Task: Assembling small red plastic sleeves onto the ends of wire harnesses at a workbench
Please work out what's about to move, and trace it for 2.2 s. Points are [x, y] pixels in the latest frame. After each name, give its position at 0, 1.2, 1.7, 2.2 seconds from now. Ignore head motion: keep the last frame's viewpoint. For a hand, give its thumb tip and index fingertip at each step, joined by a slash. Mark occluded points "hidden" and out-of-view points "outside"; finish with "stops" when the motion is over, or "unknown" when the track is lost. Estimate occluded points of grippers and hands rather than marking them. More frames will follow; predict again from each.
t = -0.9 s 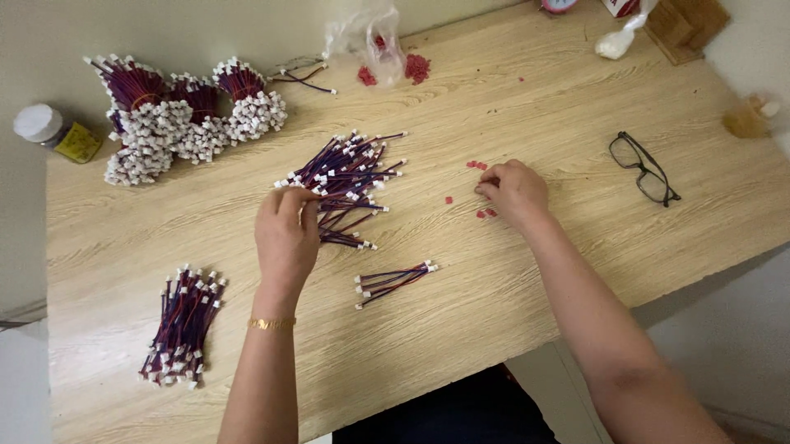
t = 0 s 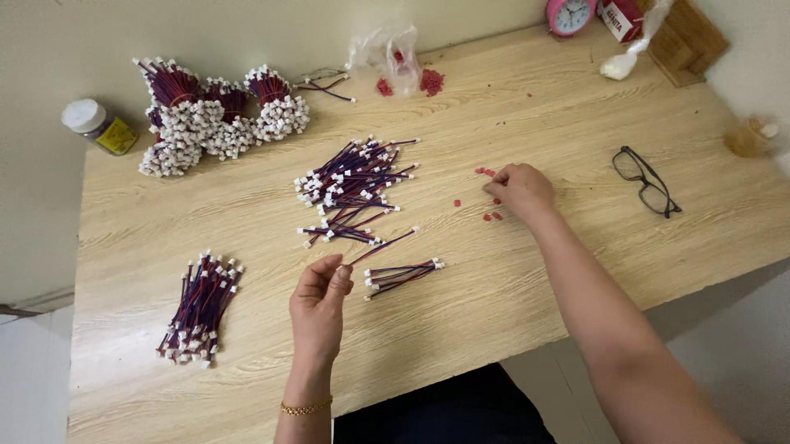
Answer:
red and blue wire harness with white connectors: [380, 247] [407, 243] [394, 262] [386, 271]
left hand: [344, 269]/[340, 257] [363, 266]/[363, 255] [370, 270]/[355, 251] [367, 277]/[358, 257]
right hand: [488, 190]/[496, 186] [380, 267]/[377, 258] [374, 271]/[373, 263] [375, 275]/[367, 266]

